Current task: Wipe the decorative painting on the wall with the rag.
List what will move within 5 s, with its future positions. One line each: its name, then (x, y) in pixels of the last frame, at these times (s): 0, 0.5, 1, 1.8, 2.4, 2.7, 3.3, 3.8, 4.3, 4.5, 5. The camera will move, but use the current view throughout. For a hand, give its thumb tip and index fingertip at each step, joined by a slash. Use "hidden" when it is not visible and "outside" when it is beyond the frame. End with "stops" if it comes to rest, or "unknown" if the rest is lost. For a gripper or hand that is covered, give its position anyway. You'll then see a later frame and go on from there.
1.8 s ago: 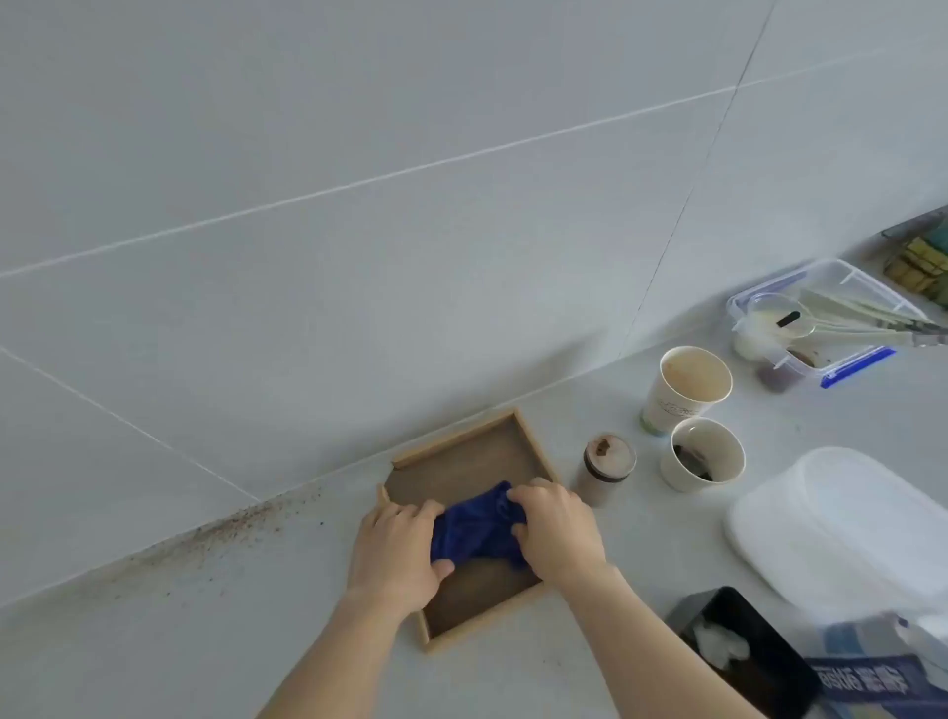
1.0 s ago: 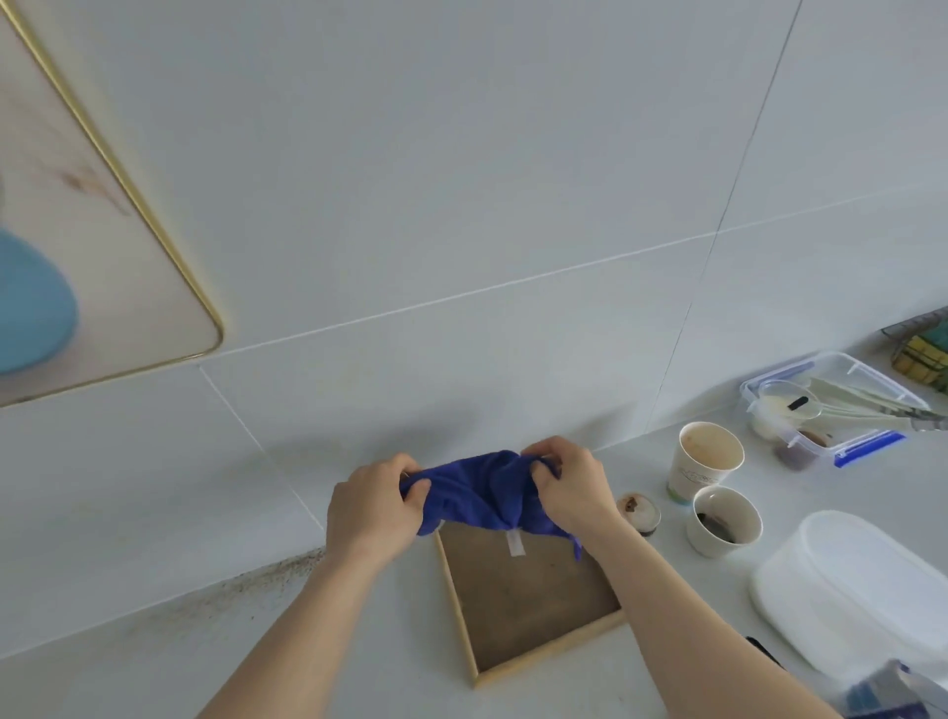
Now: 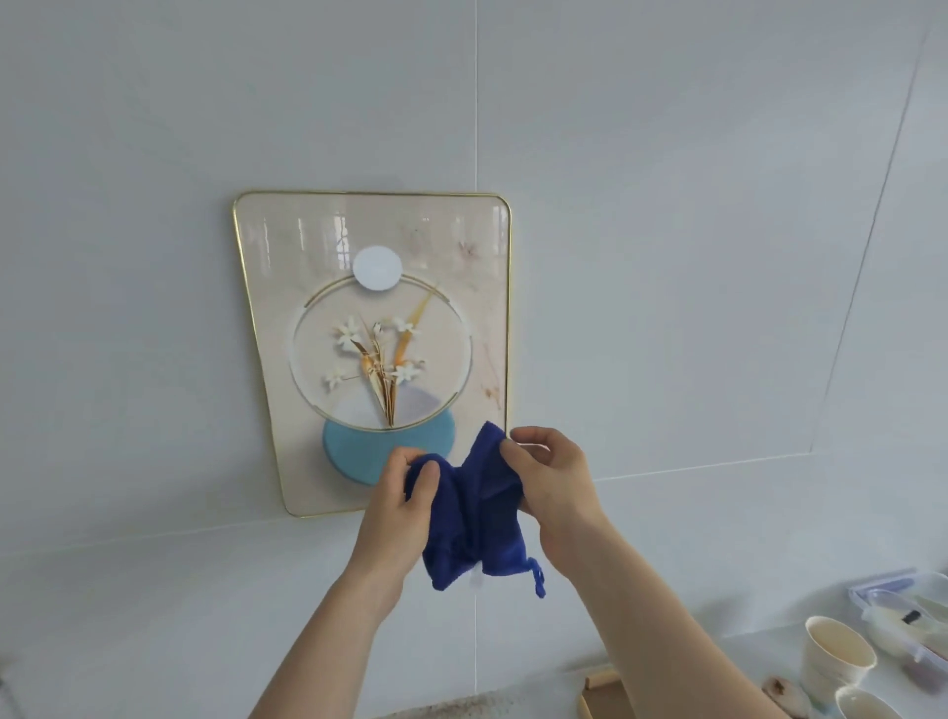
blue rag: (474, 508) (471, 477) (518, 413) (479, 307) (486, 397) (489, 405) (531, 373) (463, 225) (468, 236) (478, 262) (519, 352)
left hand: (427, 464)/(435, 467) (445, 420)/(429, 420) (493, 431)/(485, 376) (444, 364)/(425, 313) (435, 362)/(424, 314) stops
right hand: (505, 447)/(505, 439) (497, 434)/(478, 459) (519, 395)/(517, 381) (466, 323)/(462, 297) (486, 421)/(467, 392) (493, 431)/(468, 402) (531, 368)/(534, 335) (448, 238)/(446, 211) (462, 257)/(452, 236) (477, 285)/(461, 260) (525, 384)/(501, 354)

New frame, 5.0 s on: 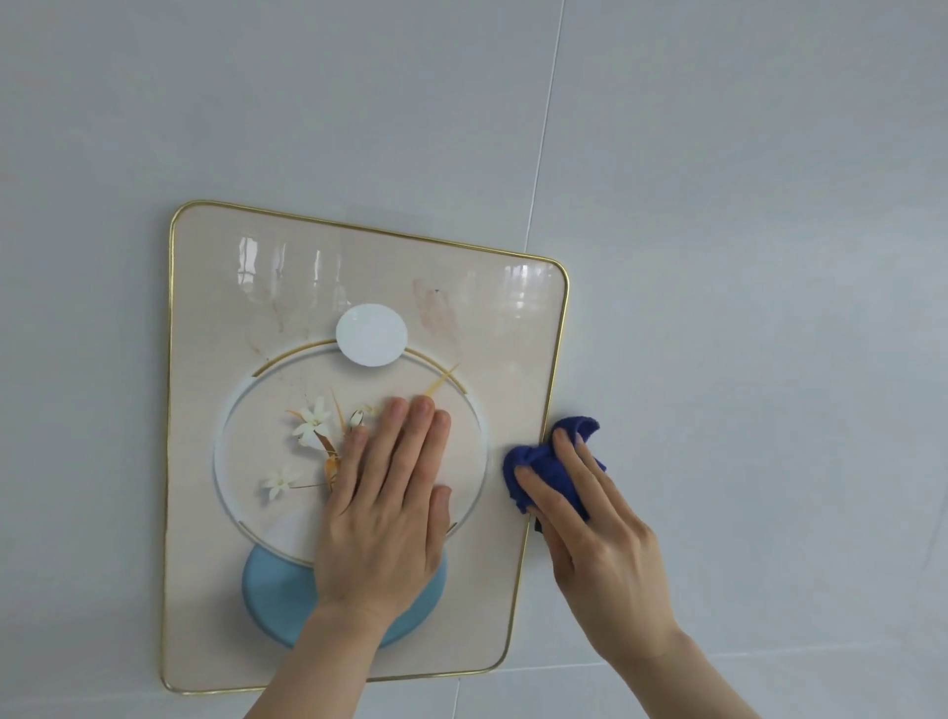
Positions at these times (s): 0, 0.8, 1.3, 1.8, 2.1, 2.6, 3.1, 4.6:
blue rag: (551, 471) (417, 274) (431, 308) (536, 396) (548, 426) (368, 298) (257, 232) (355, 276)
left hand: (432, 475)/(427, 405) (434, 476)/(430, 406) (433, 476)/(429, 407) (432, 474)/(427, 407) (435, 481)/(430, 408) (230, 402)/(149, 300) (260, 422)/(173, 314) (222, 406)/(176, 316)
right hand: (554, 519)/(527, 474) (403, 303)/(390, 270) (439, 332)/(414, 312) (561, 413)/(522, 397) (545, 440)/(533, 405) (359, 309)/(363, 262) (229, 269)/(233, 232) (343, 296)/(339, 269)

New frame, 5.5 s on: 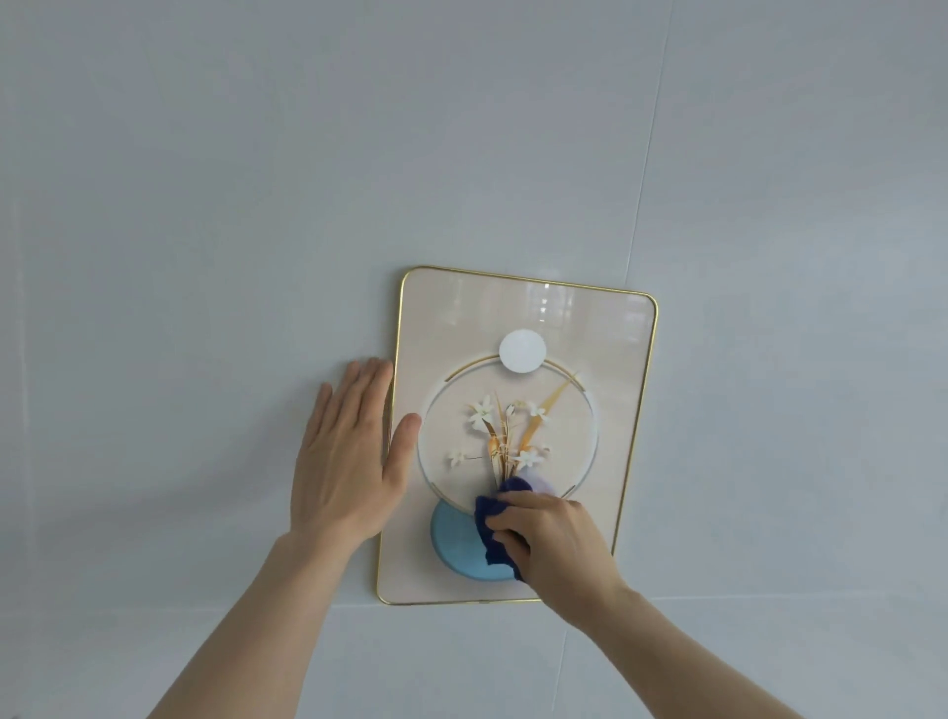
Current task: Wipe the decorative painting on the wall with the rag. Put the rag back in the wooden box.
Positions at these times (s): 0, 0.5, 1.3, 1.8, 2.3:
blue rag: (507, 526) (564, 624) (693, 634) outside outside
left hand: (403, 413)/(381, 360) (533, 604)/(533, 518) (635, 586)/(631, 581) (732, 690)/(725, 688) outside
right hand: (508, 528)/(494, 534) (533, 550)/(565, 550) (743, 616)/(736, 606) (839, 715)/(812, 699) outside

